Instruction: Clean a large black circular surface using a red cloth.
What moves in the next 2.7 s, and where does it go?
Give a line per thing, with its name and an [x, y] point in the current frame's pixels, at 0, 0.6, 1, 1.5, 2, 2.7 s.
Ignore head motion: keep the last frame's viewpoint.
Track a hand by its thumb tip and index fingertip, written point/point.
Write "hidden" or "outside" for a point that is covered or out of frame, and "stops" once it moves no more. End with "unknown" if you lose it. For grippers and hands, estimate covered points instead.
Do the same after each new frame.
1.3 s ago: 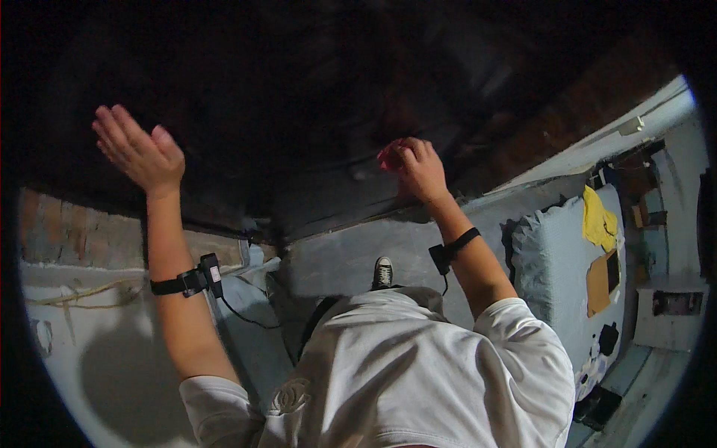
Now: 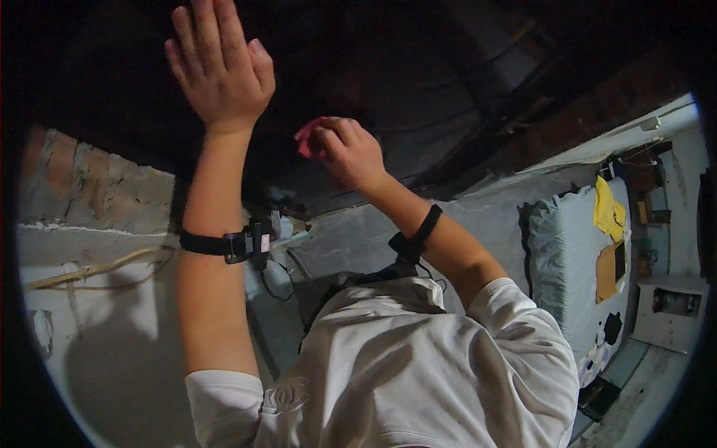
red cloth: [313, 137] [356, 144] [394, 146] [487, 113] [491, 110] [483, 110]
left hand: [255, 35]/outside [258, 39]/outside [231, 50]/[197, 9] [217, 58]/[181, 19] [219, 53]/[186, 16] [221, 53]/[192, 14]
right hand: [323, 148]/[317, 127] [367, 154]/[357, 131] [402, 154]/[400, 132] [487, 114]/[500, 98] [482, 110]/[500, 100] [474, 110]/[490, 102]

